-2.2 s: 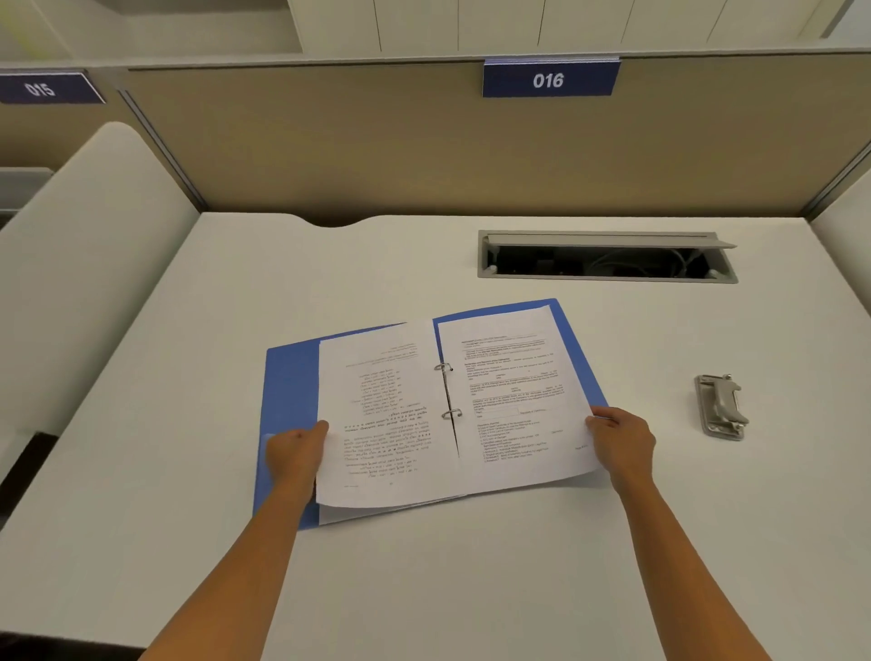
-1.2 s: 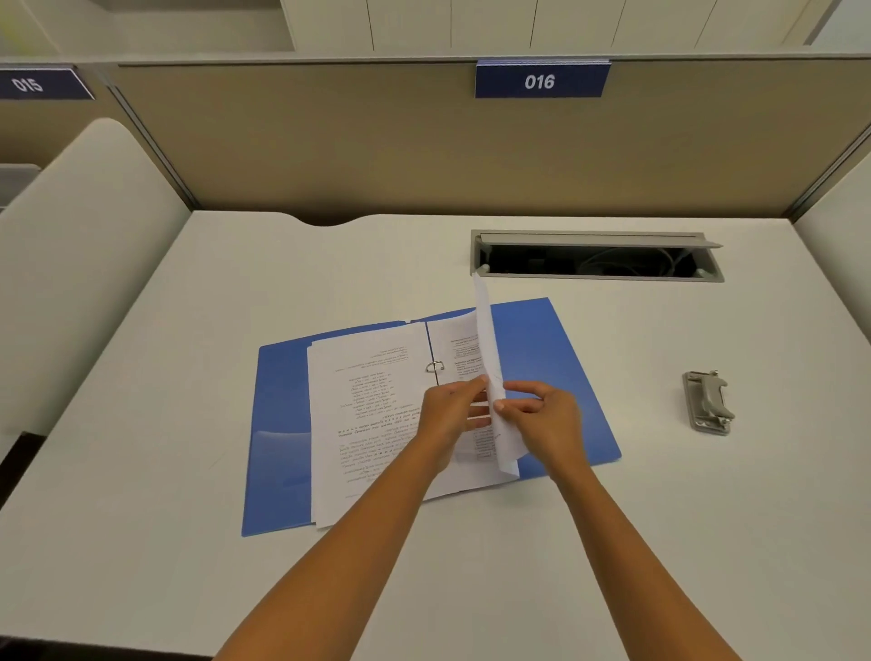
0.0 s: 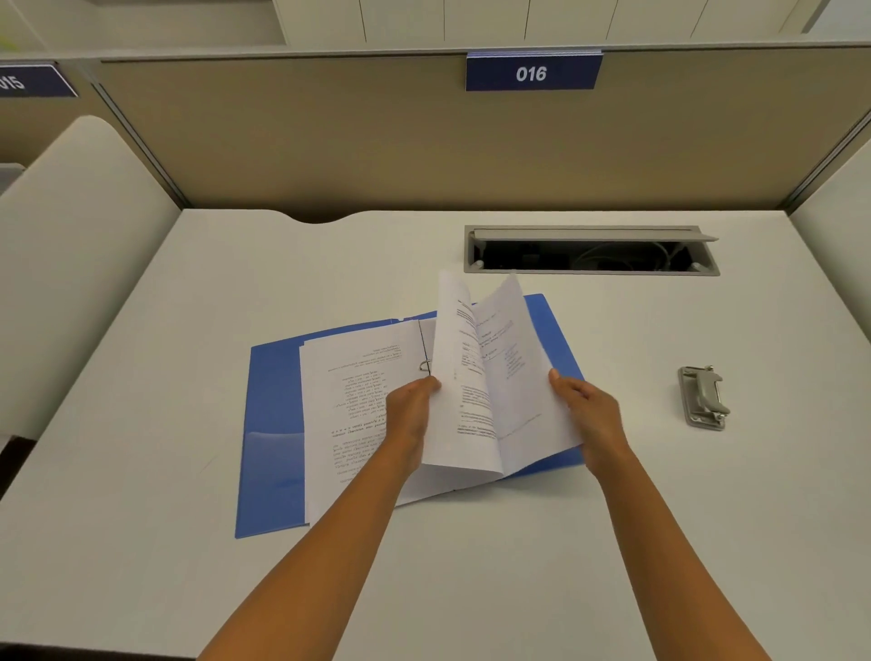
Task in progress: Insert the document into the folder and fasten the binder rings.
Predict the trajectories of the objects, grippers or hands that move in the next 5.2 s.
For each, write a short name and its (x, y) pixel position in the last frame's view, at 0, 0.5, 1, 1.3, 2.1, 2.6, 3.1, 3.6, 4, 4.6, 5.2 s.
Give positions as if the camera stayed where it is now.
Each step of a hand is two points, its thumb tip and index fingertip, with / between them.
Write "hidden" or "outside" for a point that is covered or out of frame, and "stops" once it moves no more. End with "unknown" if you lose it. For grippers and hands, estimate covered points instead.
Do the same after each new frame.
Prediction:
stack of printed pages: (442, 402) (448, 402) (438, 406) (440, 405) (442, 403) (475, 385) (501, 384) (500, 387) (506, 391) stops
left hand: (437, 386)/(437, 380) (323, 413)/(327, 430) (304, 440)/(308, 454) (344, 425)/(285, 444) (353, 385)/(353, 385) (446, 339)/(443, 335) (413, 362)/(418, 363) (429, 391)/(430, 377) (445, 387)/(444, 376) (411, 403)/(416, 392) (425, 399)/(418, 397)
right hand: (552, 372)/(549, 386) (570, 405)/(577, 401) (570, 405)/(577, 401) (569, 403)/(575, 402) (554, 404)/(575, 390) (442, 426)/(476, 371) (554, 408)/(583, 397) (501, 414)/(520, 387) (453, 418)/(460, 384) (454, 440)/(459, 393) (454, 436)/(458, 392)

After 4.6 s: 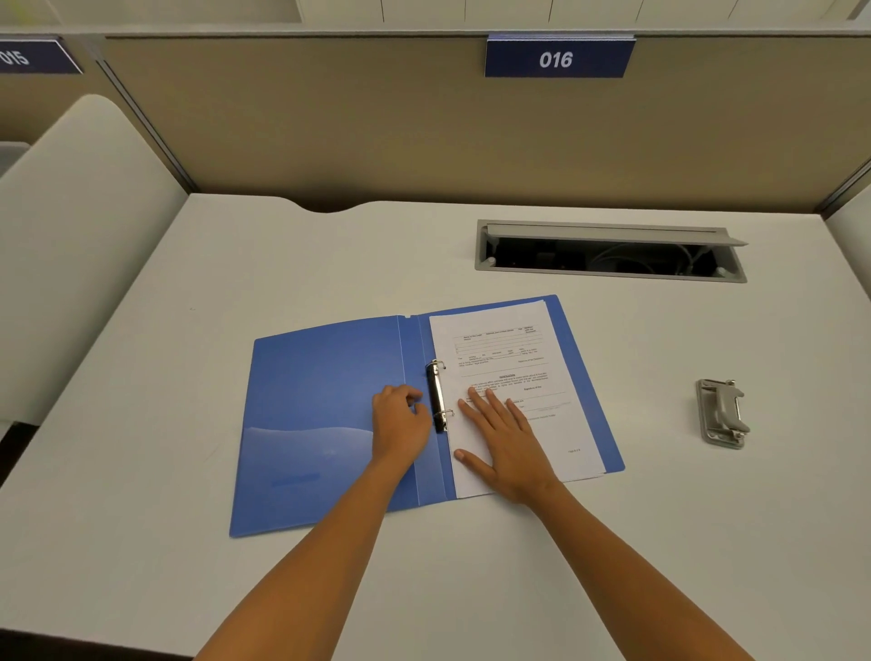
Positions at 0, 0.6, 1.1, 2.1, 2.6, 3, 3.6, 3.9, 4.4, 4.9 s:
left hand: (414, 406)/(420, 394) (429, 402)/(422, 401) (445, 389)/(436, 384) (461, 413)/(412, 357) (460, 416)/(399, 354) (461, 419)/(398, 354) (460, 418)/(398, 355) (460, 419)/(404, 355) (455, 420)/(405, 354) (453, 422)/(405, 353)
right hand: (457, 447)/(464, 398) (458, 443)/(463, 397) (458, 443)/(463, 397) (461, 401)/(452, 368) (444, 391)/(447, 366) stops

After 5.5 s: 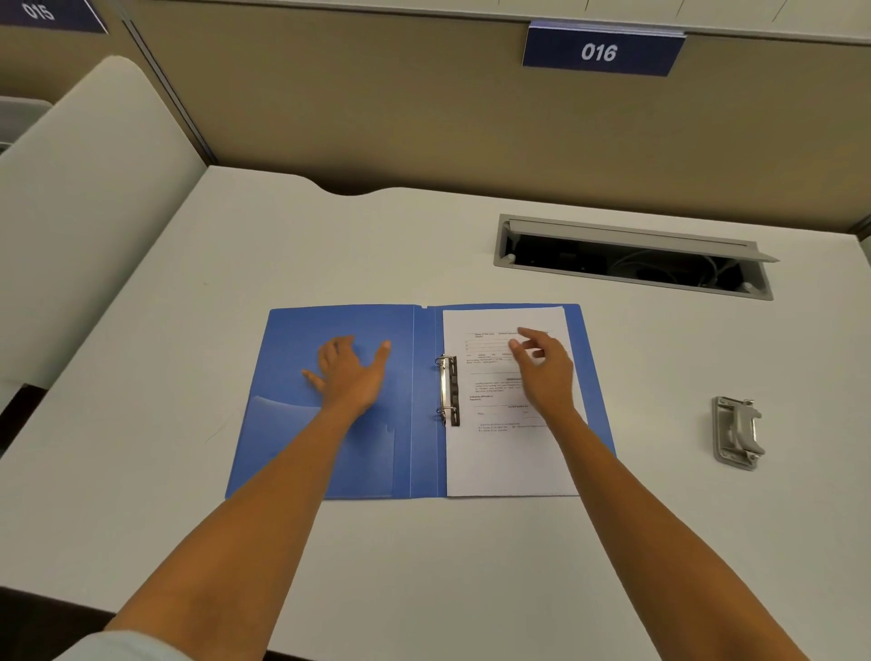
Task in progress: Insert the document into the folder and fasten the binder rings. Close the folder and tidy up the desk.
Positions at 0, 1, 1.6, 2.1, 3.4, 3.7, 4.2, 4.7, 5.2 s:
blue ring binder: (423, 399) (426, 401) (412, 388) (468, 396) (503, 392) (474, 385) (370, 362) (290, 336) (269, 326)
left hand: (378, 345)/(345, 339) (272, 350)/(244, 378) (312, 296)/(255, 286) (427, 271)/(427, 274) (517, 452)/(498, 397) (488, 439)/(468, 388) (394, 425)/(367, 366) (315, 398)/(286, 336) (290, 387)/(263, 326)
right hand: (518, 344)/(526, 333) (561, 384)/(598, 381) (552, 387)/(594, 384) (571, 347)/(588, 344) (546, 434)/(563, 398) (497, 442)/(536, 393) (384, 444)/(420, 372) (315, 413)/(342, 346) (298, 396)/(321, 336)

